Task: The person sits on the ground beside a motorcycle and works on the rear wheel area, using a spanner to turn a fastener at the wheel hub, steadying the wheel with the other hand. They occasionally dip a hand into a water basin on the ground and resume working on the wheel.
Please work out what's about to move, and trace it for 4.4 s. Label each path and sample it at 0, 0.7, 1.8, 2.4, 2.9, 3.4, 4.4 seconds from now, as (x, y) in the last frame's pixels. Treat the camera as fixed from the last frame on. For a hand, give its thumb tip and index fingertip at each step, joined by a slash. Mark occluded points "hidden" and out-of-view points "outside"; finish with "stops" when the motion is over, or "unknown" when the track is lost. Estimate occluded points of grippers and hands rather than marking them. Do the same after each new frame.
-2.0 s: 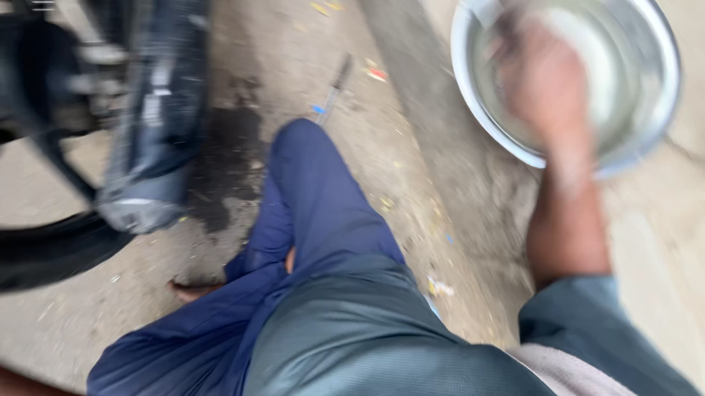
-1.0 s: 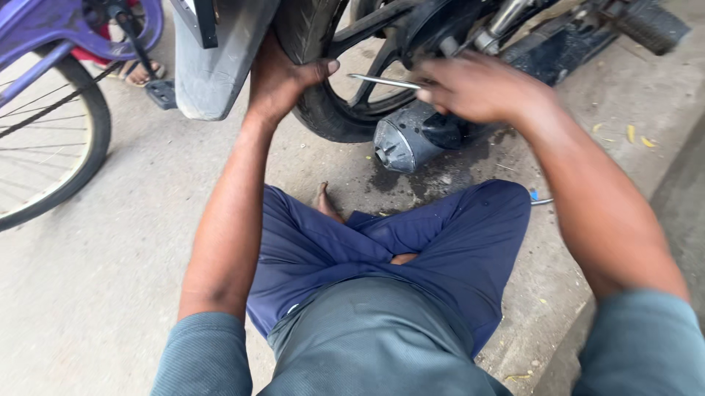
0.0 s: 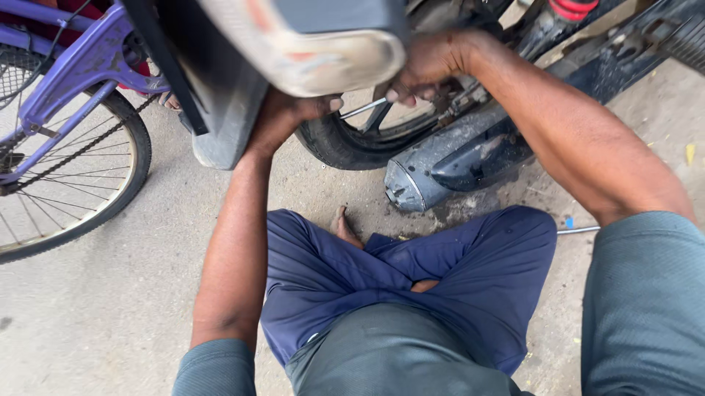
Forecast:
red-handled screwdriver: (388, 100) (420, 120) (389, 189) (401, 75) (363, 86) (344, 94) (361, 79)
left hand: (343, 109)/(324, 62) (390, 25)/outside (391, 6)/outside (342, 66)/(305, 22) (329, 73)/(298, 24) (335, 39)/(307, 11) (342, 62)/outside
right hand: (391, 100)/(383, 102) (413, 114)/(401, 110) (396, 215)/(390, 193) (409, 81)/(406, 65) (372, 85)/(364, 83) (360, 95)/(345, 95) (375, 77)/(356, 76)

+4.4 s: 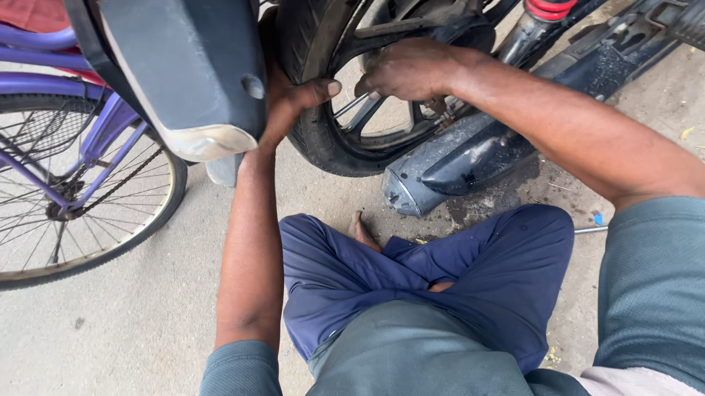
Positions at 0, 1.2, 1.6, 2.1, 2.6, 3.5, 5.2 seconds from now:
red-handled screwdriver: (366, 96) hidden (321, 182) (396, 222) (428, 139) (411, 110) (376, 230)
left hand: (340, 88)/(294, 29) (317, 54)/(298, 43) (338, 79)/(316, 42) (356, 72)/(342, 46) (351, 115)/(298, 75) (321, 96)/(302, 87) unknown
right hand: (379, 94)/(361, 93) (303, 157)/(298, 157) (310, 166)/(311, 177) (394, 233)/(395, 218) (430, 158)/(445, 140) (396, 117)/(391, 118) (366, 241)/(375, 233)

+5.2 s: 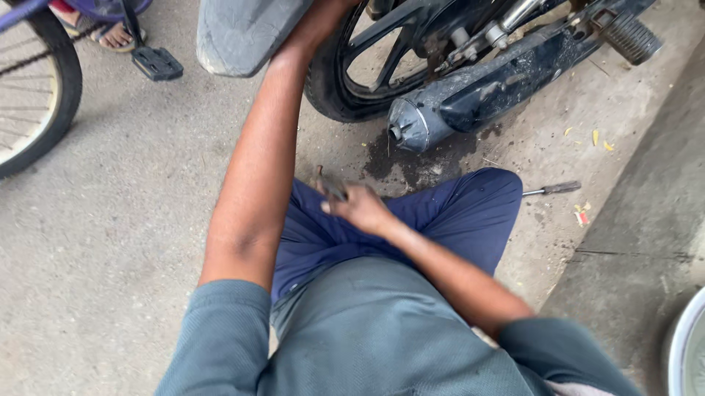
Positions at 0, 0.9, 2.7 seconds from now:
red-handled screwdriver: (334, 192) (370, 63) (354, 188)
right hand: (328, 200)/(335, 194) (383, 59)/(383, 56) (369, 100)/(383, 65)

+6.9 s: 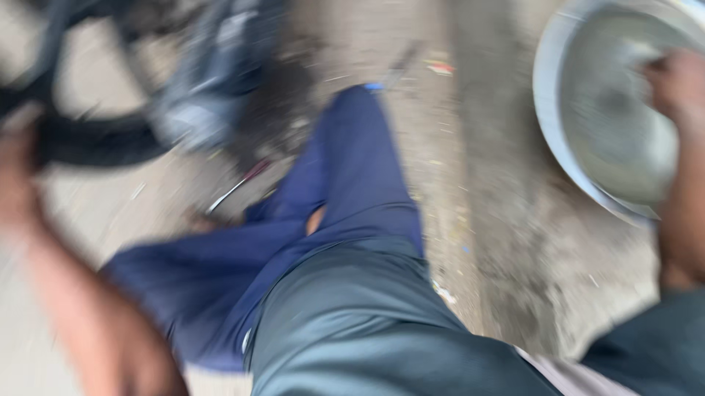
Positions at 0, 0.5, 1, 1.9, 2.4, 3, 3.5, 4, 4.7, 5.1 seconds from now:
small green-handled tool: hidden hidden (165, 123) (190, 102) (186, 90) (181, 74) (155, 49) (152, 50) (145, 47) (145, 45)
left hand: (45, 126)/outside (55, 84)/outside (62, 85)/(17, 85) (90, 57)/(45, 49) (92, 57)/(41, 46) outside outside outside (23, 18)/outside (29, 32)/outside
right hand: (630, 68)/(639, 75) (378, 74)/(369, 66) (125, 86)/(126, 86) (144, 70)/(144, 66) (195, 97)/(182, 85) (161, 78)/(154, 78) (137, 57)/(140, 55) (131, 65)/(139, 62) (118, 44)/(110, 34) (111, 41)/(114, 36)

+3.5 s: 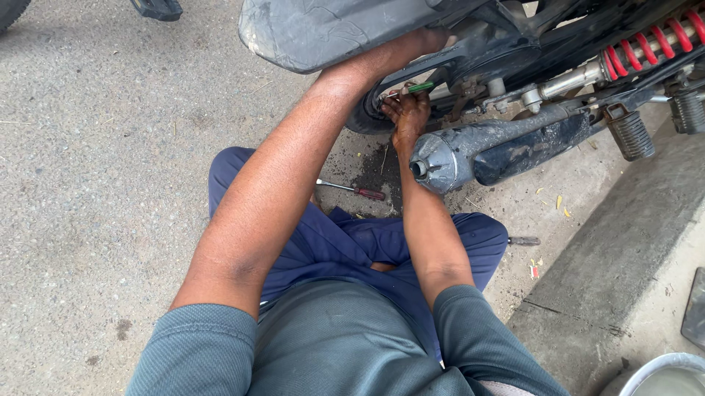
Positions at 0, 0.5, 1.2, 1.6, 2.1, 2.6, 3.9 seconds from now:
small green-handled tool: (419, 88) (417, 87) (417, 82) (417, 80) (407, 80) (398, 76) hidden
left hand: (449, 37)/(435, 14) (444, 35)/(430, 4) (426, 33)/outside (415, 37)/outside (410, 32)/outside (412, 34)/outside (410, 23)/(401, 2)
right hand: (406, 81)/(406, 79) (399, 80)/(402, 82) (409, 66)/(409, 56) (407, 60)/(408, 58) (403, 56)/(406, 57) (393, 65)/(402, 50) (403, 65)/(407, 61)

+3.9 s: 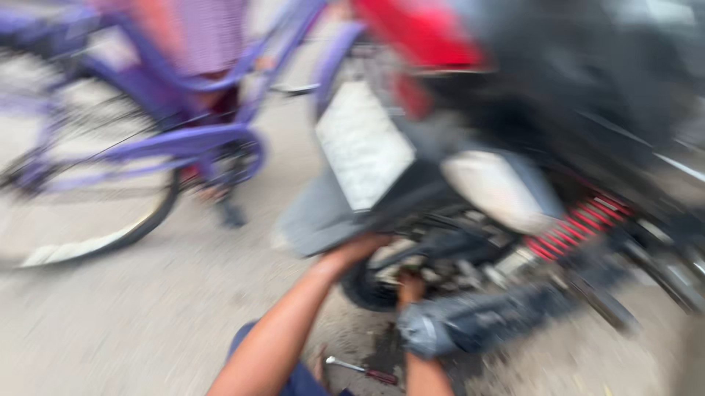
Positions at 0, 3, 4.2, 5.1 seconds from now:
yellow air hose with brass nozzle: hidden outside outside (634, 293)
left hand: (397, 236)/(393, 224) (388, 200)/(367, 184) (473, 194)/(465, 158) (389, 294)/(384, 254)
right hand: (405, 263)/(408, 259) outside outside (473, 334)/(489, 298)

